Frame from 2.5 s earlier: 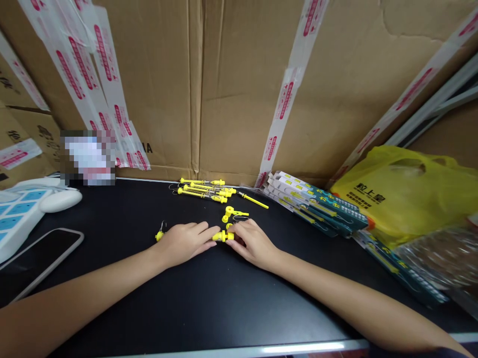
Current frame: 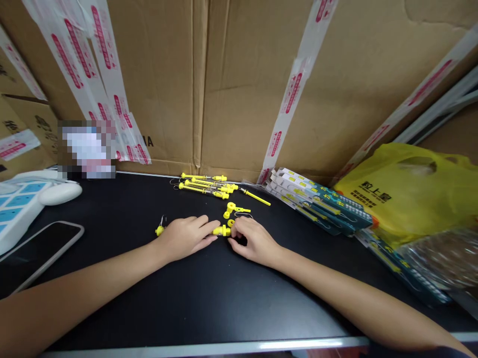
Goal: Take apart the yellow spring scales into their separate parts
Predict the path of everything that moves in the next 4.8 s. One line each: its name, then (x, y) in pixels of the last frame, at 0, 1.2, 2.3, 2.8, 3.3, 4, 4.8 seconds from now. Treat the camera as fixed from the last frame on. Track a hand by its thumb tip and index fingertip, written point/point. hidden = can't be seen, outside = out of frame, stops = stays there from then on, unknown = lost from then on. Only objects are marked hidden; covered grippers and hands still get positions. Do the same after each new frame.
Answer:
yellow spring scale (rod, spring and hook): (194, 232) (200, 234) (196, 232) (196, 232) (198, 238) (198, 243) (195, 236)
yellow round adjusting nut: (234, 232) (221, 221) stops
metal wire hanging loop: hidden hidden (226, 234) (225, 237) (227, 252) (233, 258) (239, 243)
yellow cylindrical end cap: (220, 231) (229, 234) (228, 224) (227, 226) (229, 240) (229, 246) (228, 236)
left hand: (214, 237)/(218, 226) (216, 238)/(221, 224) (216, 232)/(223, 217) (216, 234)/(222, 221) (219, 244)/(221, 236) (225, 250)/(219, 243) (222, 241)/(218, 231)
right hand: (231, 239)/(234, 239) (227, 241)/(228, 233) (225, 239)/(223, 243) (226, 245)/(222, 245) (231, 241)/(225, 237) (233, 244)/(224, 244) (235, 229)/(225, 230)

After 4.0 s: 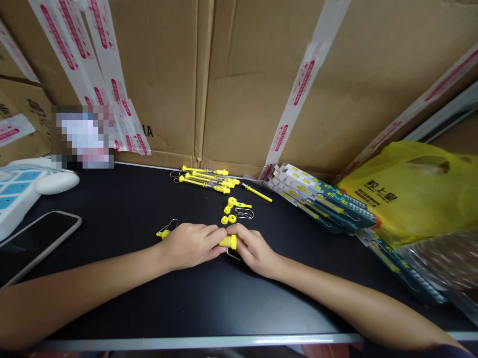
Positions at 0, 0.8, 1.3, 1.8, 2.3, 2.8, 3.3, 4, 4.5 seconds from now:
yellow spring scale (rod, spring and hook): (197, 238) (195, 230) (186, 223) (184, 222) (183, 223) (183, 223) (186, 224) (189, 222) (184, 222)
metal wire hanging loop: (233, 254) (239, 238) (235, 231) (247, 216) (217, 208) (213, 207) stops
yellow cylindrical end cap: (229, 242) (229, 231) (219, 221) (217, 219) (218, 224) (218, 224) (222, 225) (230, 221) (229, 223)
left hand: (225, 245)/(219, 238) (222, 236)/(218, 225) (215, 226)/(208, 220) (213, 225)/(209, 217) (207, 228)/(208, 223) (208, 227)/(207, 224) (212, 229)/(214, 223) (213, 227)/(215, 218) (210, 225)/(214, 217)
right hand: (233, 239)/(224, 239) (235, 224)/(225, 225) (234, 223)/(231, 221) (247, 208)/(245, 205) (216, 206)/(214, 202) (210, 205)/(211, 200) (223, 236)/(220, 221) (231, 225)/(228, 219) (234, 220)/(229, 216)

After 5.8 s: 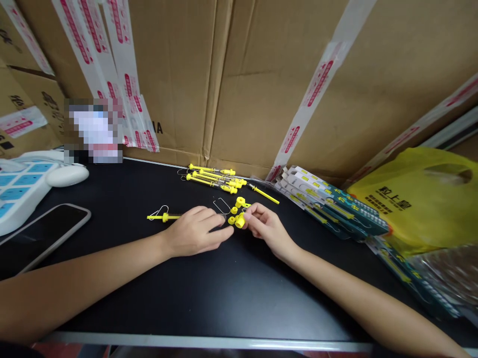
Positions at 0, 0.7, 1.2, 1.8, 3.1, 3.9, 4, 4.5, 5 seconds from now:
yellow cylindrical end cap: (240, 221) (234, 227) (233, 230) (239, 233) (232, 229) stops
left hand: (220, 234)/(230, 229) (225, 232)/(227, 230) (223, 234)/(221, 233) (227, 264)/(215, 257) (233, 278)/(223, 262) (233, 272)/(221, 260) (231, 252)/(219, 247) (224, 232)/(221, 231) (221, 231)/(219, 231)
right hand: (244, 214)/(248, 219) (238, 222)/(245, 226) (237, 223)/(244, 226) (239, 237)/(242, 237) (234, 221)/(242, 226) (237, 219)/(243, 224) (237, 218)/(244, 224) (234, 226)/(243, 227) (233, 228)/(242, 228)

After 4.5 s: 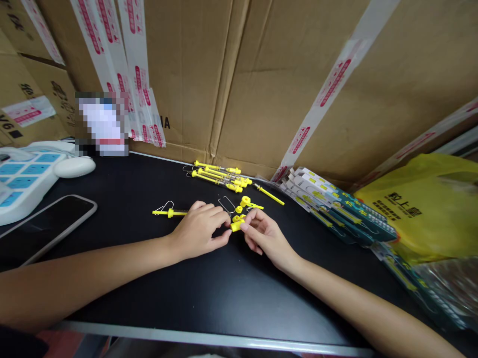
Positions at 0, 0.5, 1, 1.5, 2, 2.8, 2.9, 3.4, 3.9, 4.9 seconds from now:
yellow spring scale (rod, spring and hook): (191, 214) (191, 214) (191, 214) (191, 214) (191, 214) (191, 214) (191, 214) (196, 214) (207, 218) (210, 214)
yellow cylindrical end cap: (238, 226) (237, 226) (237, 226) (237, 226) (248, 208) (246, 200) stops
clear plastic scale tube: (203, 215) (203, 215) (203, 215) (203, 215) (203, 215) (203, 215) (203, 215) (213, 215) (223, 220) (235, 211)
left hand: (229, 230)/(227, 229) (227, 229)/(225, 229) (229, 232)/(227, 229) (226, 231)/(226, 230) (222, 223)/(221, 222) (224, 201)/(222, 204) (225, 200)/(223, 204) (215, 220)/(218, 209) (222, 225)/(227, 215) (219, 219)/(221, 210)
right hand: (241, 225)/(249, 226) (240, 227)/(248, 227) (241, 227)/(248, 227) (241, 227)/(248, 227) (252, 210)/(259, 207) (240, 200)/(240, 191) (246, 205)/(246, 197) (243, 225)/(239, 217) (244, 229)/(241, 222) (261, 210)/(258, 207)

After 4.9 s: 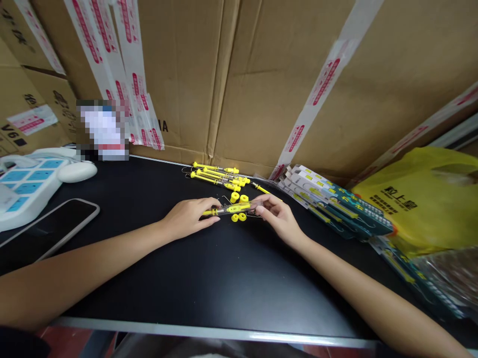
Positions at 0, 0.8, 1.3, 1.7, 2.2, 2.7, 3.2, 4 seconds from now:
yellow spring scale (rod, spring and hook): (208, 213) (208, 211) (204, 210) (203, 209) (207, 216) (207, 226) stops
clear plastic scale tube: (232, 209) (279, 189) (268, 193) (268, 192) (276, 192) stops
left hand: (217, 218)/(219, 209) (216, 212)/(216, 210) (215, 211)/(216, 208) (214, 209)/(216, 206) (217, 217)/(220, 216) (222, 231)/(228, 220) (222, 227)/(223, 226) (226, 228)/(227, 227)
right hand: (257, 207)/(255, 205) (314, 170)/(303, 176) (269, 199)/(262, 188) (265, 196)/(264, 193) (237, 233)/(233, 213) (233, 236)/(233, 233) (236, 235)/(234, 231) (237, 231)/(230, 222)

